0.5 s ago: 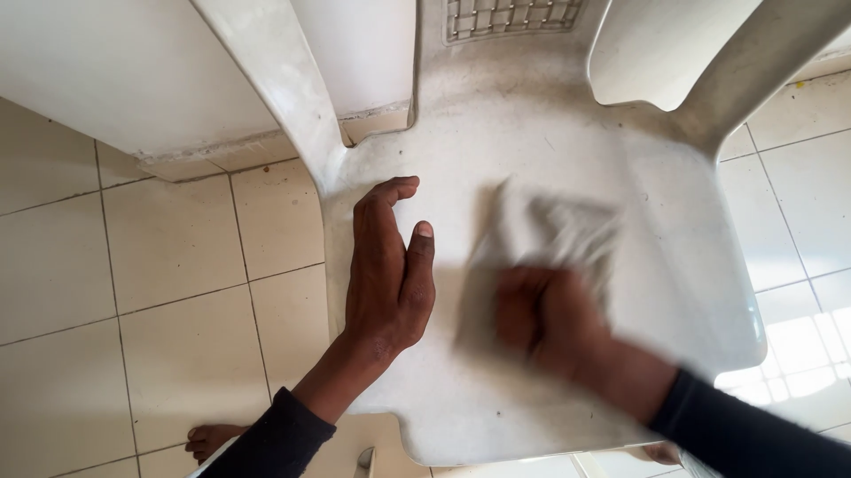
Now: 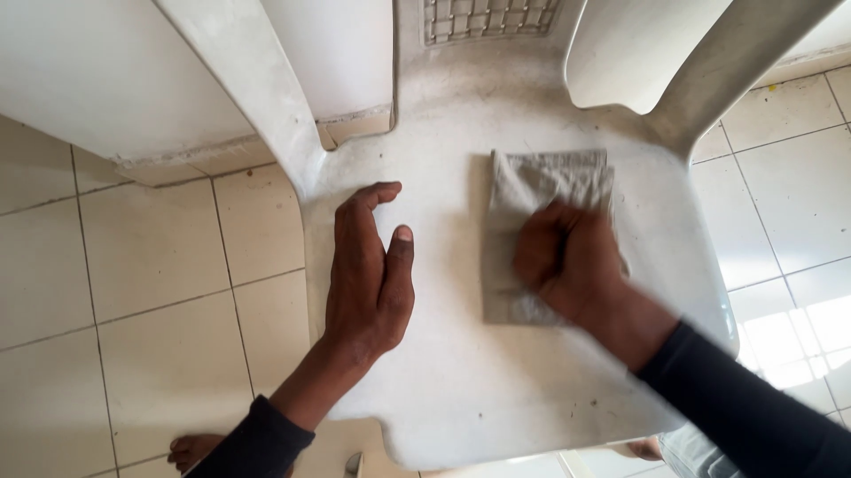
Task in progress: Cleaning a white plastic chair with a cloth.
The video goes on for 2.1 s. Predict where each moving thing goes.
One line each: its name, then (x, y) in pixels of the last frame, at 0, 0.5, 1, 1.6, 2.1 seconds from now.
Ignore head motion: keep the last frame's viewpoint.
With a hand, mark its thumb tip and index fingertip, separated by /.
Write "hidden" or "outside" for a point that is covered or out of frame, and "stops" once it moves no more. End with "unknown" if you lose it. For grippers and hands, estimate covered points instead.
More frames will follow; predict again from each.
folded grey cloth: (551, 239) (522, 240) (492, 290) (469, 320) (497, 306)
left hand: (399, 229)/(392, 191) (402, 232)/(394, 193) (401, 235)/(395, 194) (403, 236)/(397, 192) (423, 240)/(400, 192)
right hand: (532, 234)/(549, 247) (535, 221)/(550, 236) (506, 263)/(525, 279) (488, 293)/(514, 302) (480, 309)/(504, 318)

